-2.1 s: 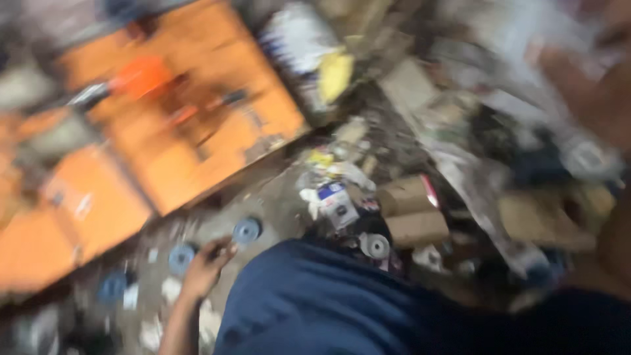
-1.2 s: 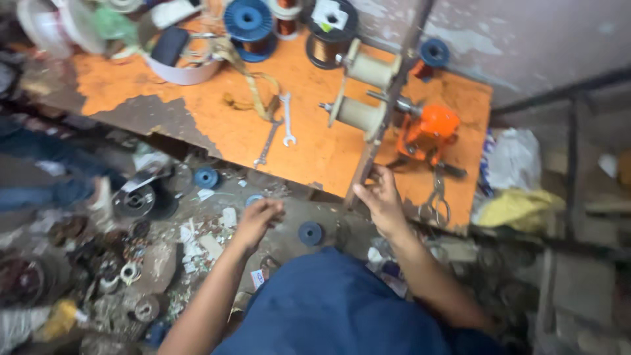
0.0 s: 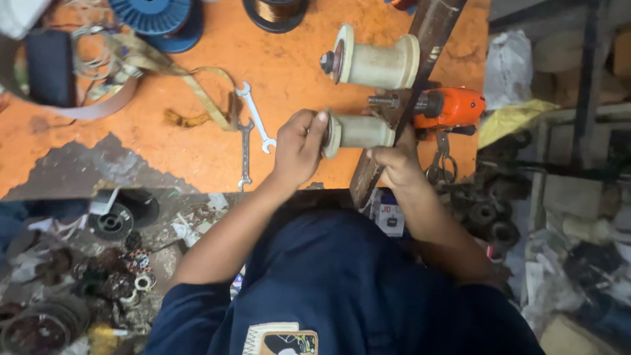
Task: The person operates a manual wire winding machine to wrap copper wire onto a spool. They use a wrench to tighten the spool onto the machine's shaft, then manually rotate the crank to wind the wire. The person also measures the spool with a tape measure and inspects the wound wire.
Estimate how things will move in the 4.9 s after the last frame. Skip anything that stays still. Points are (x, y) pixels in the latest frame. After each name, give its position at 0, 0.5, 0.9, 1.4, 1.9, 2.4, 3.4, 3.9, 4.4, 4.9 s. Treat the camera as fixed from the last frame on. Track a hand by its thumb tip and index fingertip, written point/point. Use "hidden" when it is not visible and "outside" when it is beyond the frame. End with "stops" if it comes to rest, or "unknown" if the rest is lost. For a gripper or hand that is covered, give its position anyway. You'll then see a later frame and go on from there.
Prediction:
rusty slotted metal bar: (406, 94) (427, 103) (419, 105) (411, 102) (408, 103) (409, 103) (402, 100) (411, 90) stops
small cream plastic spool: (359, 132) (368, 140) (369, 141) (369, 133) (367, 131) (365, 130) (360, 122) (361, 127) stops
large cream plastic spool: (377, 62) (391, 71) (388, 70) (381, 60) (379, 57) (381, 55) (395, 38) (404, 28) stops
dark metal hex nut: hidden hidden (324, 137) (329, 130) (327, 128) (327, 127) (319, 117) (320, 123) (323, 133) (322, 133)
left hand: (325, 114)/(319, 131) (336, 129)/(329, 138) (333, 141)/(328, 138) (333, 138)/(332, 124) (328, 138)/(327, 121) (326, 131)/(328, 116) (321, 114)/(324, 104) (321, 127)/(319, 118) (324, 128)/(316, 135) (322, 142)/(322, 129)
right hand: (374, 154)/(378, 97) (386, 168)/(387, 118) (386, 167)/(380, 121) (387, 157)/(378, 109) (385, 156)/(372, 109) (386, 154)/(375, 110) (368, 150)/(376, 103) (368, 150)/(373, 101) (380, 143)/(379, 109) (382, 153)/(384, 104)

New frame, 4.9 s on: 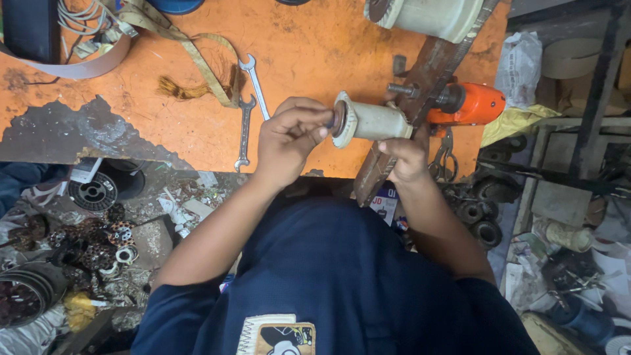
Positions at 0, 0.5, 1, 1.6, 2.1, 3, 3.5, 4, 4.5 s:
large cream plastic spool: (429, 12) (422, 10) (420, 6) (420, 4) (421, 8) (410, 1) (410, 0) (408, 5) (402, 2)
left hand: (326, 129)/(327, 116) (323, 130)/(323, 113) (319, 123)/(320, 108) (325, 115)/(318, 123) (330, 121)/(322, 120) (320, 118)/(314, 111) (328, 120)/(318, 116) (326, 120)/(318, 109) (326, 118)/(319, 108)

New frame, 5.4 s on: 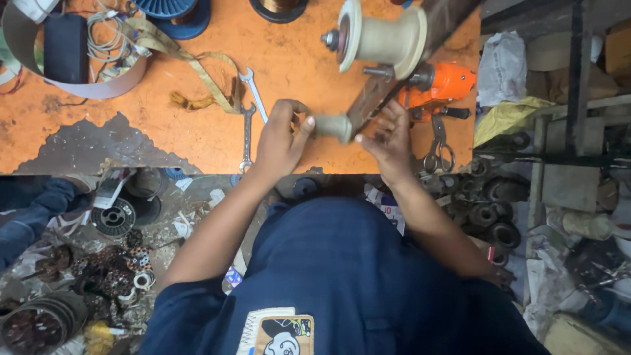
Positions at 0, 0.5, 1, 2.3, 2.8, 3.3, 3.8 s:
rusty slotted metal bar: (399, 71) (393, 86) (398, 85) (404, 84) (403, 93) (400, 92) (397, 90)
small cream plastic spool: (330, 126) (337, 167) (355, 115) (357, 94) stops
left hand: (310, 121)/(301, 110) (311, 163)/(309, 165) (320, 119)/(312, 126) (323, 93)/(329, 105) (324, 92)/(329, 105) (323, 92)/(328, 103) (319, 91)/(325, 103)
right hand: (361, 138)/(386, 102) (345, 190)/(357, 132) (368, 141)/(391, 84) (383, 139)/(383, 91) (395, 118)/(386, 108) (402, 119)/(386, 106) (400, 120)/(383, 107)

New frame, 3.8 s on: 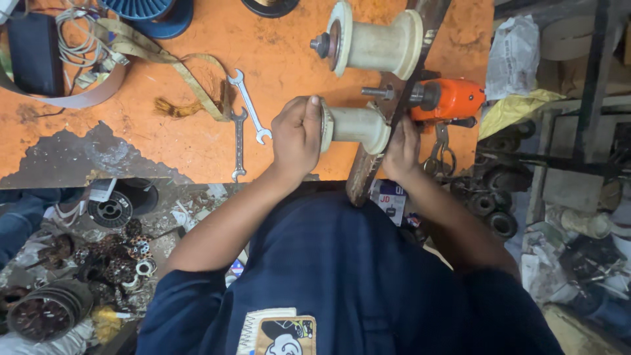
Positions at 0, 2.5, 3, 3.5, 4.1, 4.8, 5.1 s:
large cream plastic spool: (376, 43) (363, 34) stops
yellowish tape measure: (187, 77) outside outside (339, 52) (341, 60) (360, 63) (365, 61)
right hand: (400, 124)/(383, 108) (501, 151)/(510, 104) outside outside (352, 30)/(370, 11) (369, 9)/(379, 5) outside

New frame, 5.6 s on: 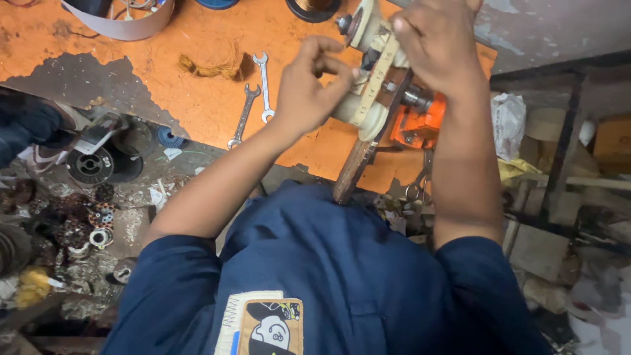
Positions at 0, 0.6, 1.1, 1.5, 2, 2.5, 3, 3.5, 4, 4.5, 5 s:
small cream plastic spool: (359, 112) (359, 112) (359, 112) (352, 113) (353, 126) (354, 119) stops
large cream plastic spool: (379, 35) (391, 46) (383, 44) (376, 53) (376, 53) (376, 53) (383, 50) (382, 46) (375, 44) stops
yellowish tape measure: (379, 76) (392, 87) (387, 93) (379, 99) (378, 97) (381, 97) (383, 90) (382, 87) stops
dark metal hex nut: (320, 99) (320, 99) (320, 99) (319, 105) (318, 120) (319, 114) (321, 108) (321, 108) (320, 110) stops
left hand: (354, 72)/(337, 46) (402, 54)/(384, 33) (392, 59)/(386, 24) (336, 145)/(339, 98) (341, 149)/(339, 116) (340, 144)/(340, 107) (388, 61)/(383, 32) (385, 52)/(380, 23) (351, 105)/(349, 103) (353, 105)/(349, 104) (344, 114)/(339, 97)
right hand: (402, 25)/(401, 29) (419, 43)/(412, 38) (405, 49)/(406, 46) (393, 54)/(397, 48) (394, 55)/(397, 46) (399, 53)/(400, 50) (399, 42)/(400, 42) (399, 40)/(401, 38) (402, 42)/(396, 41) (396, 34)/(398, 37) (396, 34)/(397, 36)

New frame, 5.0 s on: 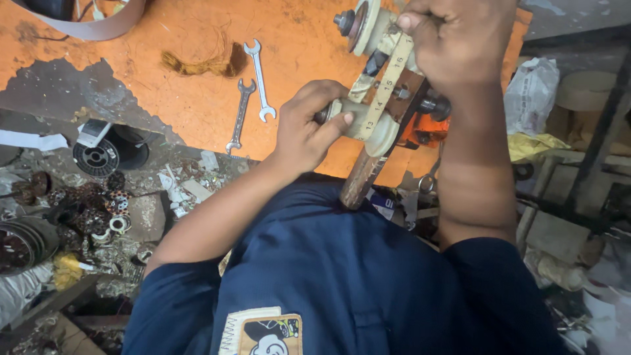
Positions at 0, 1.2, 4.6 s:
large cream plastic spool: (385, 33) (396, 27) (404, 30)
left hand: (350, 116)/(344, 95) (394, 31)/(375, 12) (344, 1)/(334, 11)
right hand: (410, 18)/(412, 20) (423, 23)/(426, 26) outside

